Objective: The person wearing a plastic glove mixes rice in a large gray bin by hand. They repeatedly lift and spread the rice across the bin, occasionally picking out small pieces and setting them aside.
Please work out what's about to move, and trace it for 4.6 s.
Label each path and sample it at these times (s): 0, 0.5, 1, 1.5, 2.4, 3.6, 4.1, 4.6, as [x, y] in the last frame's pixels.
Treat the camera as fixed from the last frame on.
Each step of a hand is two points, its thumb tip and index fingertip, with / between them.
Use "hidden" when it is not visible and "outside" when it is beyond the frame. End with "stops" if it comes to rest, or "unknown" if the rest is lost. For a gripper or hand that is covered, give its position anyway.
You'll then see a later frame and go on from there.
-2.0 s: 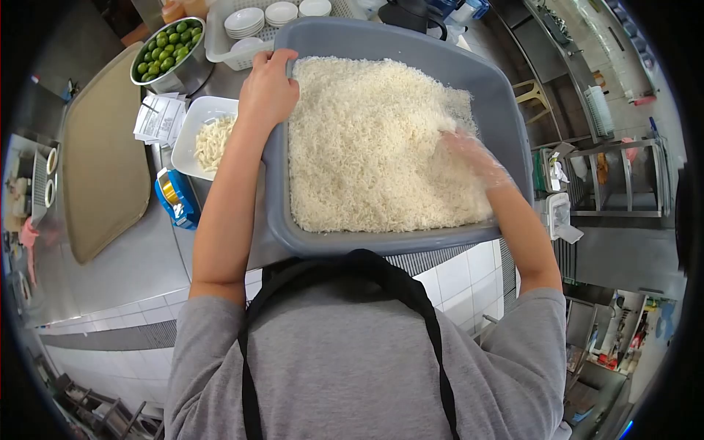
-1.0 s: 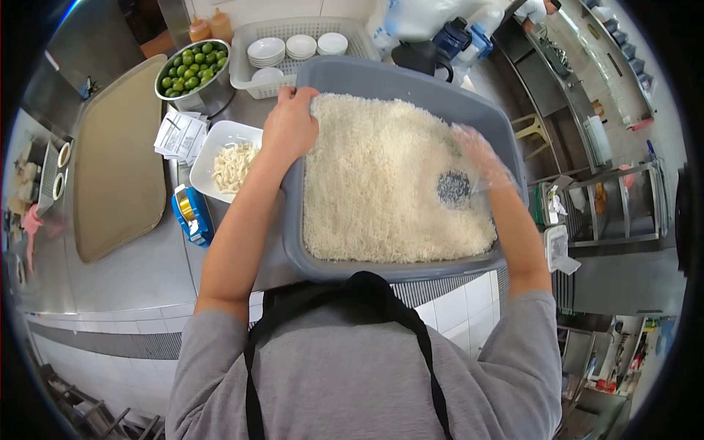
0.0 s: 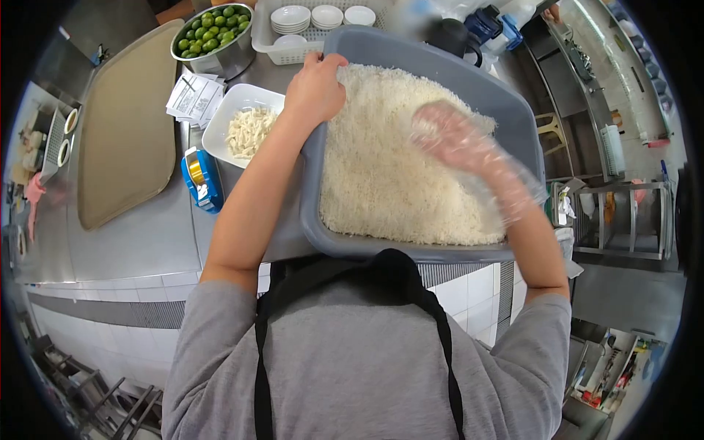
white rice: [401, 159] [406, 161] [399, 163] [395, 166] [390, 166] [391, 151] [388, 189] [388, 189]
left hand: [334, 84]/[342, 63] [334, 83]/[341, 62] [334, 83]/[340, 61] [334, 84]/[340, 62] [335, 85]/[341, 63] [335, 85]/[340, 65] [361, 138]/[365, 117] [378, 195]/[379, 182]
right hand: [424, 141]/[415, 119] [447, 113]/[428, 101] [412, 134]/[406, 126] [416, 134]/[411, 129] [381, 123]/[380, 115] [370, 198]/[362, 187] [394, 89]/[389, 88] [245, 106]/[234, 102]

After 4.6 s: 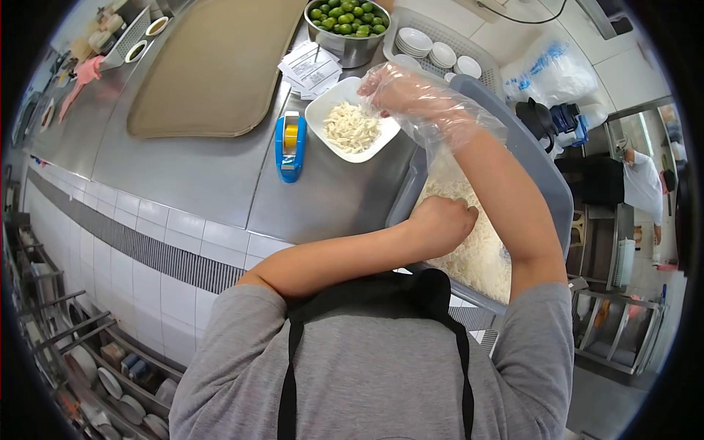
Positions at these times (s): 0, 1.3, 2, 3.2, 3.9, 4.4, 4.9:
white rice: [471, 236] [509, 204] [496, 216] stops
right hand: [377, 103]/[365, 94] [443, 211]/[447, 183] [521, 196]/[523, 183] [536, 224]/[538, 220] [506, 194]/[504, 189] [524, 214]/[524, 212] [542, 207]/[534, 210]

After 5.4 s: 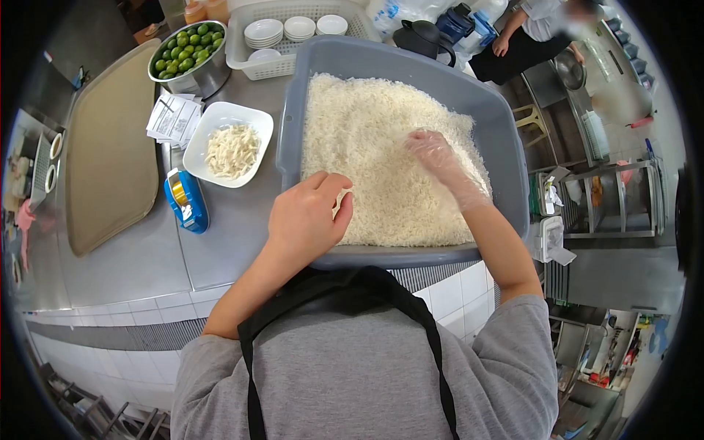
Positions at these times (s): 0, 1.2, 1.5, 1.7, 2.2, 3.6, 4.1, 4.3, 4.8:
white rice: [391, 163] [369, 170] [369, 170] [369, 170] [383, 167] [397, 169] [391, 176] [390, 173] [381, 171]
left hand: [345, 197]/[346, 188] [373, 221]/[361, 209] [374, 217]/[366, 207] [328, 162]/[327, 153] [338, 79]/[335, 77] [339, 80]/[338, 77] [340, 79]/[335, 74] [336, 77]/[335, 72] [360, 128]/[361, 116]
right hand: [406, 144]/[406, 143] [212, 134]/[216, 124] [221, 96]/[226, 91] [325, 69]/[332, 73] [388, 193]/[377, 164] [467, 118]/[464, 116] [376, 116]/[370, 116] [391, 93]/[375, 102] [394, 111]/[385, 109]

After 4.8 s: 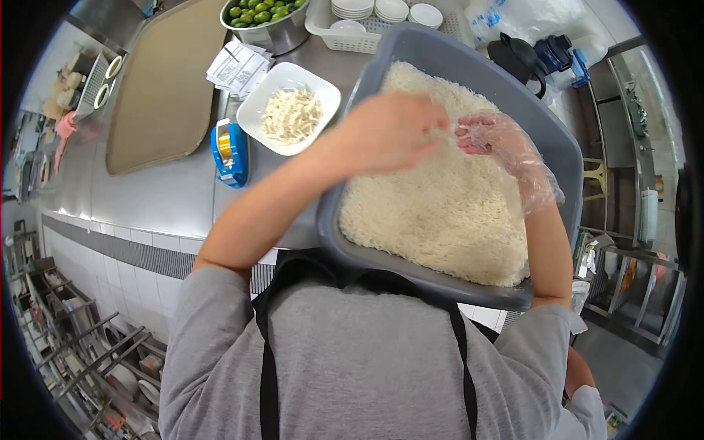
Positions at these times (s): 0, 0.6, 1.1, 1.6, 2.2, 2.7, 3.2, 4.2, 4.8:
white rice: [438, 187] [412, 161] [331, 116] [438, 156] [450, 181] [445, 185] [453, 190] [457, 193] [468, 196]
left hand: [430, 138]/[435, 126] [342, 275]/[347, 253] [340, 274]/[344, 251] [342, 274]/[345, 251] [395, 222]/[408, 188] [480, 95]/[468, 83] [448, 96]/[444, 85] [443, 94]/[439, 86] [457, 104]/[454, 96]
right hand: [470, 128]/[461, 122] [439, 111]/[446, 108] [281, 68]/[290, 61] [366, 218]/[363, 187] [515, 153]/[525, 150] [439, 227]/[433, 208] [506, 182]/[503, 160] [490, 220]/[490, 212] [520, 171]/[506, 170]

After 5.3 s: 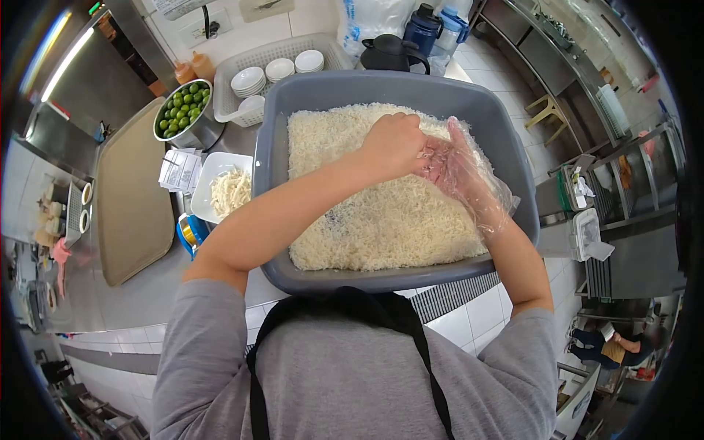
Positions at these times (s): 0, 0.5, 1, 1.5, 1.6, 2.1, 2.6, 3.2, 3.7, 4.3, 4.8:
white rice: [387, 196] [383, 195] [385, 196] [384, 191] [383, 193] [379, 188] [372, 195] [370, 197] [373, 189] [370, 187] [369, 197]
left hand: [422, 157]/[415, 151] [391, 114]/[387, 112] [364, 189]/[362, 185] [359, 164]/[351, 157] [349, 148]/[339, 142] [328, 129]/[315, 128] [329, 128]/[316, 127] [328, 127]/[316, 127] [328, 128]/[315, 128] [328, 127]/[314, 126] [333, 127]/[321, 130]
right hand: [454, 121]/[412, 140] [465, 116]/[419, 129] [432, 138]/[436, 147] [412, 184]/[420, 152] [393, 202]/[395, 170] [362, 231]/[346, 231] [394, 143]/[395, 127] [379, 159]/[380, 152] [351, 217]/[346, 212] [327, 218]/[325, 215] [394, 172]/[406, 174]

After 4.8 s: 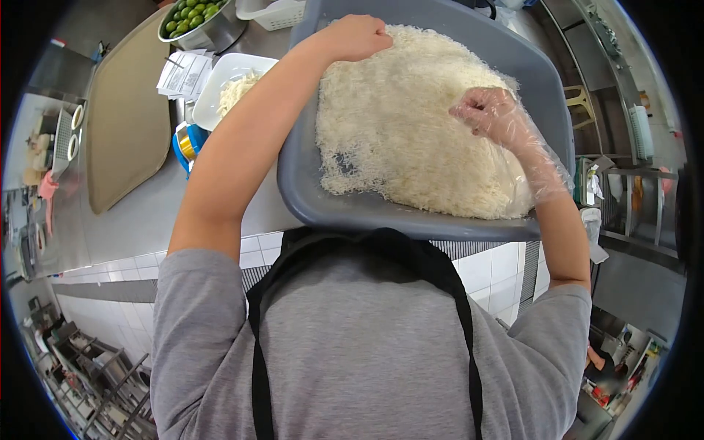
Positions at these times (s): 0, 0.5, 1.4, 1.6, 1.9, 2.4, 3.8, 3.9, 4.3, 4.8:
white rice: [418, 126] [437, 131] [444, 129] [441, 128] [436, 130] [433, 124] [426, 124] [427, 124] [422, 128] [437, 123]
small white food strips: hidden [424, 63] hidden hidden hidden hidden [373, 56] [372, 56] hidden hidden
left hand: [390, 40]/[372, 41] [434, 42]/[434, 63] [427, 120]/[429, 117] [431, 117]/[431, 113] [429, 125]/[428, 121] [425, 60]/[419, 52] [369, 63]/[372, 57] [368, 60]/[370, 55] [380, 39]/[378, 35] [429, 36]/[425, 32]
right hand: [456, 106]/[464, 112] [468, 61]/[468, 49] [519, 70]/[517, 68] [502, 75]/[506, 68] [476, 78]/[489, 66] [445, 117]/[445, 93] [408, 114]/[404, 100] [387, 127]/[381, 109] [423, 88]/[410, 86] [474, 71]/[454, 56]

